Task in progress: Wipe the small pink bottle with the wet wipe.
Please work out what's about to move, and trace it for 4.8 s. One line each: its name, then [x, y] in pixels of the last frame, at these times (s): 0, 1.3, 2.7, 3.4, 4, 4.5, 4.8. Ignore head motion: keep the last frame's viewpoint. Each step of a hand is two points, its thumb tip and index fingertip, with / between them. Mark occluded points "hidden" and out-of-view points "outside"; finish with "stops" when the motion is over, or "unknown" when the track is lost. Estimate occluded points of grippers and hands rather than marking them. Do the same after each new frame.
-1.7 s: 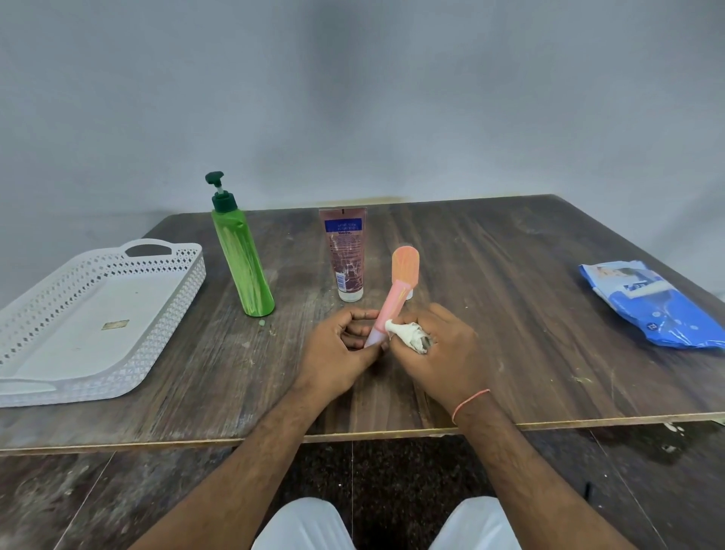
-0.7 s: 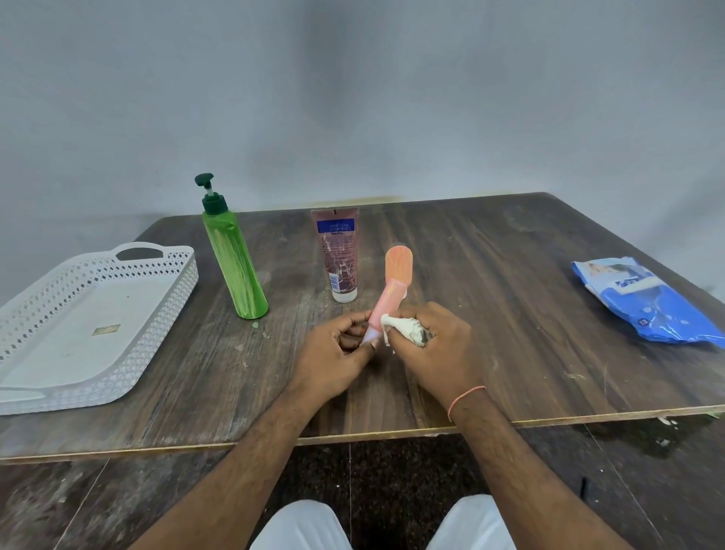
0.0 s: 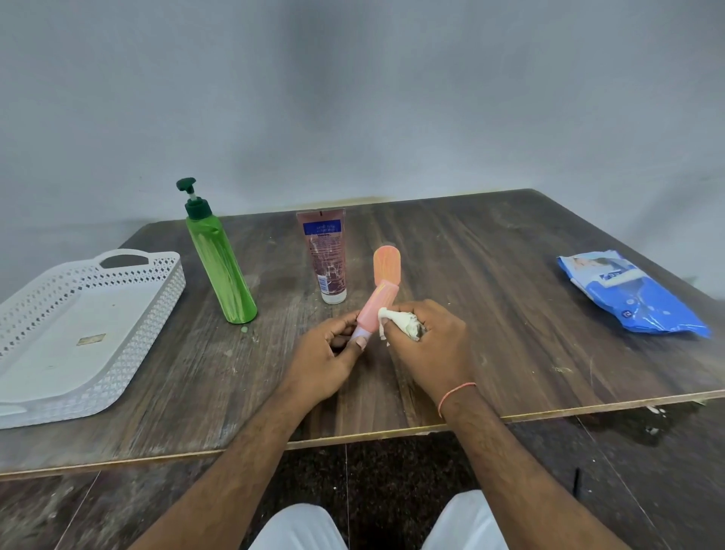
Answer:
small pink bottle: [375, 311] [373, 315] [373, 323] [370, 324] [366, 322] [370, 310] [374, 315]
crumpled white wet wipe: [402, 323] [413, 318] [418, 313] [416, 313] [401, 321] [396, 325] [417, 309]
left hand: [362, 341]/[370, 312] [354, 337]/[364, 312] [356, 344]/[362, 308] [355, 346]/[358, 310] stops
right hand: [387, 322]/[391, 310] [399, 316]/[402, 310] [403, 314]/[405, 303] [401, 314]/[404, 300] [387, 322]/[388, 306] [383, 327]/[383, 310] [403, 309]/[407, 292]

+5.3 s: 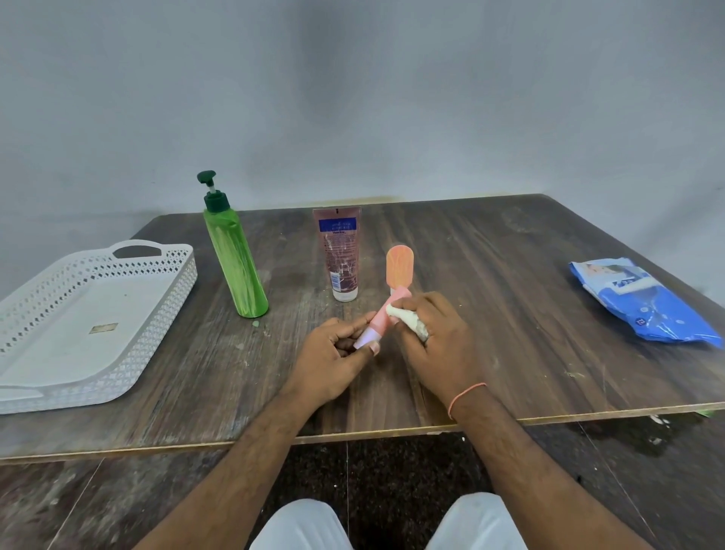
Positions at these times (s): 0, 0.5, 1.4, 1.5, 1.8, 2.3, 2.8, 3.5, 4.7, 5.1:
small pink bottle: [381, 320] [384, 314] [380, 305] [377, 305] [382, 307] [383, 315] [380, 314] [379, 323] [379, 314] [376, 305]
crumpled white wet wipe: [410, 321] [396, 330] [411, 323] [404, 328] [417, 317] [431, 307] [426, 310] [413, 322] [428, 307] [408, 319]
left hand: [374, 346]/[372, 309] [373, 344]/[372, 309] [359, 330]/[372, 312] [358, 329]/[370, 315] [364, 332]/[376, 312] [381, 344]/[379, 308] [368, 338]/[363, 302] [371, 350]/[369, 313] [367, 340]/[363, 309] [372, 336]/[371, 316]
right hand: [403, 324]/[397, 306] [390, 328]/[383, 313] [393, 326]/[397, 309] [387, 332]/[392, 313] [399, 318]/[403, 305] [417, 303]/[422, 294] [412, 310]/[418, 295] [402, 320]/[404, 308] [416, 303]/[420, 294] [396, 314]/[401, 311]

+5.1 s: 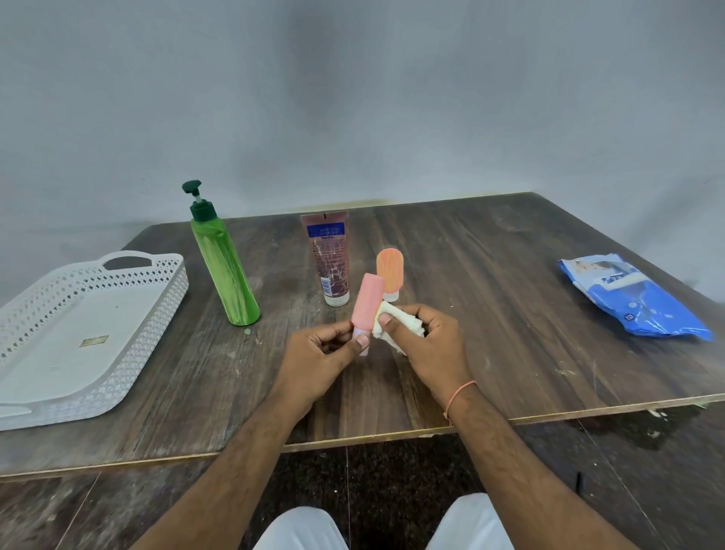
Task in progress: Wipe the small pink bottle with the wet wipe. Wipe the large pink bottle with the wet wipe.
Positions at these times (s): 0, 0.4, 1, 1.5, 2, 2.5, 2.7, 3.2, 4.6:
small pink bottle: [366, 308] [354, 301] [351, 305] [350, 310] [349, 307] [358, 304] [362, 303] [353, 298] [441, 265]
crumpled white wet wipe: [399, 322] [379, 340] [382, 342] [383, 348] [380, 350] [383, 344] [385, 341] [393, 335] [465, 357]
left hand: [363, 340]/[362, 320] [348, 334]/[358, 319] [355, 334]/[364, 330] [364, 331]/[374, 347] [362, 327]/[362, 332] [355, 335]/[354, 325] [354, 333]/[363, 325] [356, 336]/[359, 318] [440, 286]/[431, 278]
right hand: [386, 317]/[391, 314] [366, 341]/[369, 330] [367, 341]/[366, 328] [367, 344]/[363, 332] [366, 347]/[363, 337] [368, 344]/[368, 334] [371, 342]/[373, 331] [380, 332]/[384, 322] [449, 352]/[446, 344]

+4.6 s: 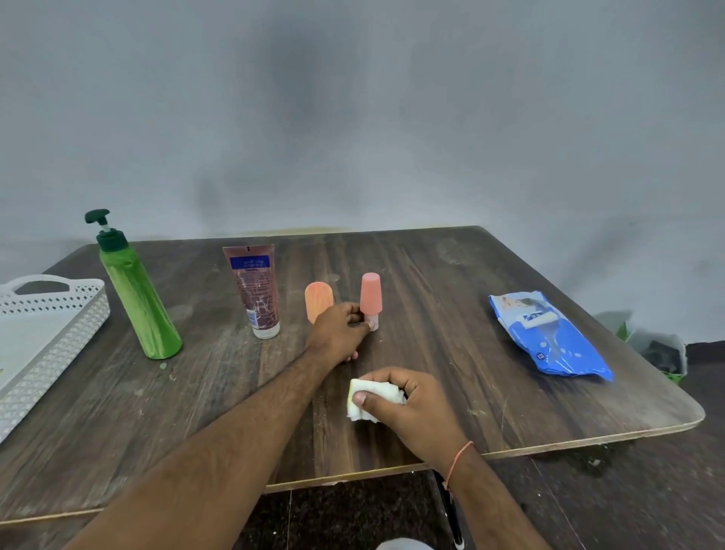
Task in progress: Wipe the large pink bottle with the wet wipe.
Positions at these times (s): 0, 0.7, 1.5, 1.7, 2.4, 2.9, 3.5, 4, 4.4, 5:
orange-pink oval bottle: [318, 303] [318, 303] [319, 307] [317, 306] [269, 340] [275, 344] [275, 346] [277, 348] stops
crumpled white wet wipe: [375, 398] [376, 396] [373, 393] [374, 393] [337, 373] [314, 363] [311, 369] stops
left hand: [370, 321]/[363, 311] [353, 334]/[338, 318] [325, 331]/[303, 301] [326, 330]/[309, 307] [277, 378]/[270, 352] [277, 381]/[273, 343] [277, 383]/[275, 358] [280, 384]/[278, 358] [283, 388]/[276, 360] [284, 389]/[276, 360]
right hand: [359, 394]/[359, 384] [360, 393]/[361, 386] [359, 390]/[361, 379] [361, 393]/[360, 380] [324, 375]/[326, 363] [296, 366]/[305, 352] [295, 372]/[294, 359] [296, 370]/[296, 357] [294, 375]/[292, 360] [295, 378]/[292, 362]

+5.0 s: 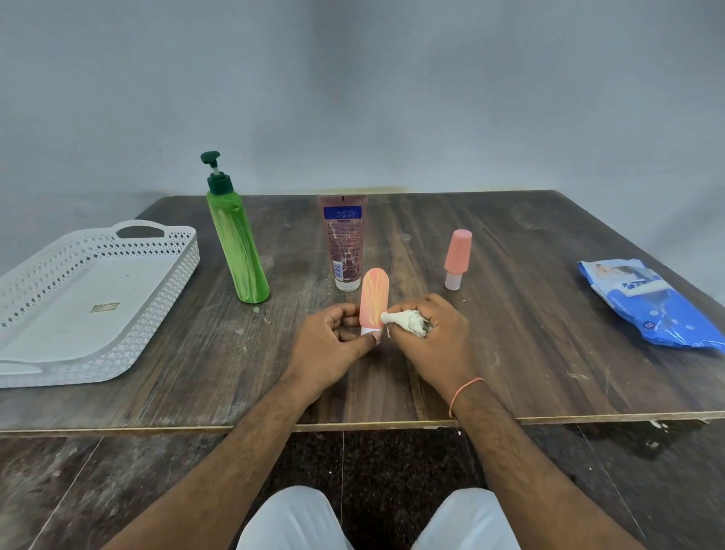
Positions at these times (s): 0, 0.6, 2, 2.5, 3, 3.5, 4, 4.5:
crumpled white wet wipe: [407, 321] [402, 328] [396, 333] [400, 327] [401, 328] [407, 326] [414, 319] [413, 318]

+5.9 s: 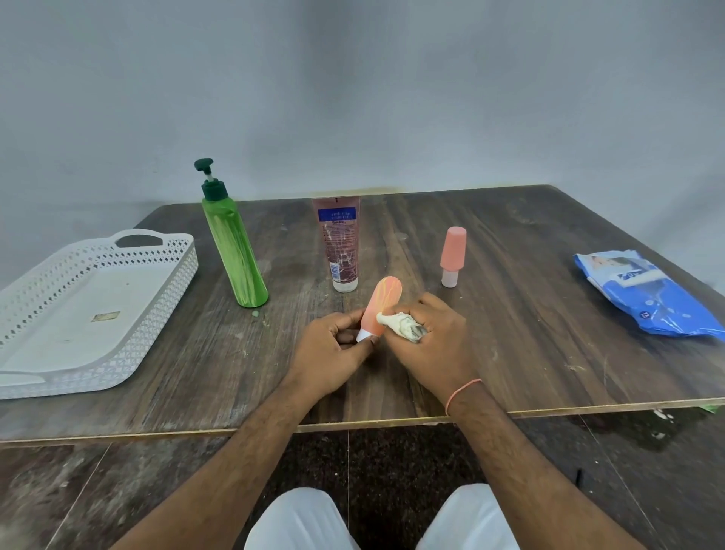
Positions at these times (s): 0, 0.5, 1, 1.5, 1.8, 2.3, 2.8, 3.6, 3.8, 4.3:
crumpled white wet wipe: [402, 325] [404, 325] [404, 321] [402, 323] [404, 322] [408, 320] [410, 316] [410, 317] [415, 315] [417, 312]
right hand: [387, 326]/[386, 312] [389, 324]/[390, 313] [392, 322]/[388, 308] [390, 325]/[388, 310] [390, 322]/[388, 306] [393, 320]/[396, 310] [397, 315]/[398, 302] [395, 314]/[399, 302] [400, 315]/[403, 302] [403, 312]/[408, 300]

